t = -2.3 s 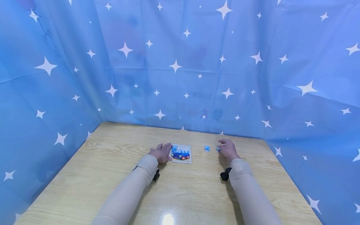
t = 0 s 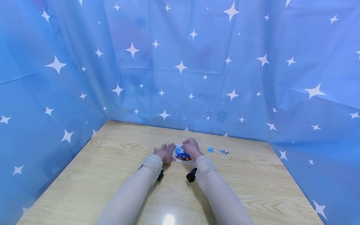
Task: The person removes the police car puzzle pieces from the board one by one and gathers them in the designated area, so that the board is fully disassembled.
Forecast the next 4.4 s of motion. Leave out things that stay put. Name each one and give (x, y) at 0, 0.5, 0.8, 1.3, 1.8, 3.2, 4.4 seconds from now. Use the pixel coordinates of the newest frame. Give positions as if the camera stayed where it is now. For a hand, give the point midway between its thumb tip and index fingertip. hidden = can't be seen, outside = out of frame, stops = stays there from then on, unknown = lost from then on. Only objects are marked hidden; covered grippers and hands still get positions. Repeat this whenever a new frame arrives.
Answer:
light blue puzzle piece: (178, 149) (178, 149) (178, 149) (178, 149) (178, 149) (178, 149) (195, 145)
right hand: (186, 145) (188, 145) (187, 146) (186, 146) (184, 146) (184, 147) (201, 145)

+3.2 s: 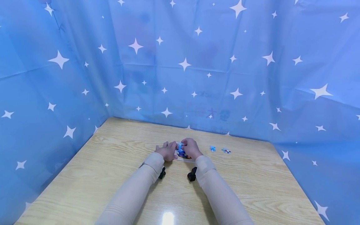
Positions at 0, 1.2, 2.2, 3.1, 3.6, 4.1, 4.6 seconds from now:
light blue puzzle piece: (181, 147) (198, 143) (216, 147) (229, 148) (236, 150) (239, 151) (239, 153)
right hand: (186, 145) (204, 144) (222, 147) (236, 148) (242, 149) (246, 151) (247, 153)

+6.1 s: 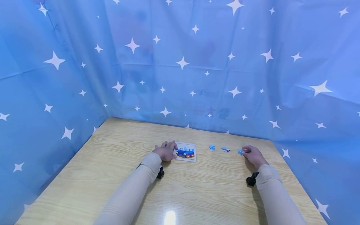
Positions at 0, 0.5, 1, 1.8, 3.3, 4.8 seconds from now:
right hand: (248, 151) (246, 149) (227, 143) (203, 149) (198, 151) (198, 152)

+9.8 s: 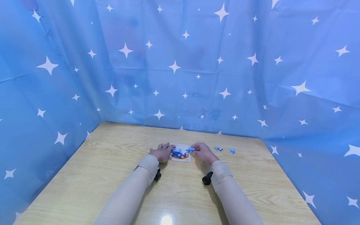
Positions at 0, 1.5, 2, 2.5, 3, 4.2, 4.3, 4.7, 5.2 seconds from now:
blue puzzle piece with car hood: (190, 150) (202, 152) (205, 153) (206, 154) (206, 154) hidden hidden hidden (207, 155)
right hand: (197, 150) (208, 152) (211, 154) (212, 155) (212, 155) (202, 150) (200, 150) (193, 150) (188, 151)

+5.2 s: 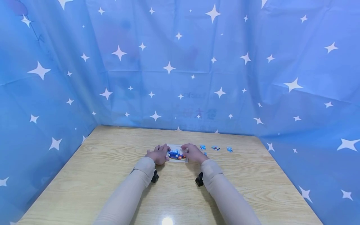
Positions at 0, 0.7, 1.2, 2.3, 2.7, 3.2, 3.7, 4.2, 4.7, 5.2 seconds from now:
blue and white puzzle piece with car windows: (177, 153) (177, 153) (176, 152) (176, 152) (176, 152) (177, 151) (182, 149) (187, 149) (194, 149) (200, 149)
right hand: (185, 151) (182, 152) (182, 151) (182, 151) (182, 151) (184, 150) (188, 148) (193, 148) (199, 147) (206, 148)

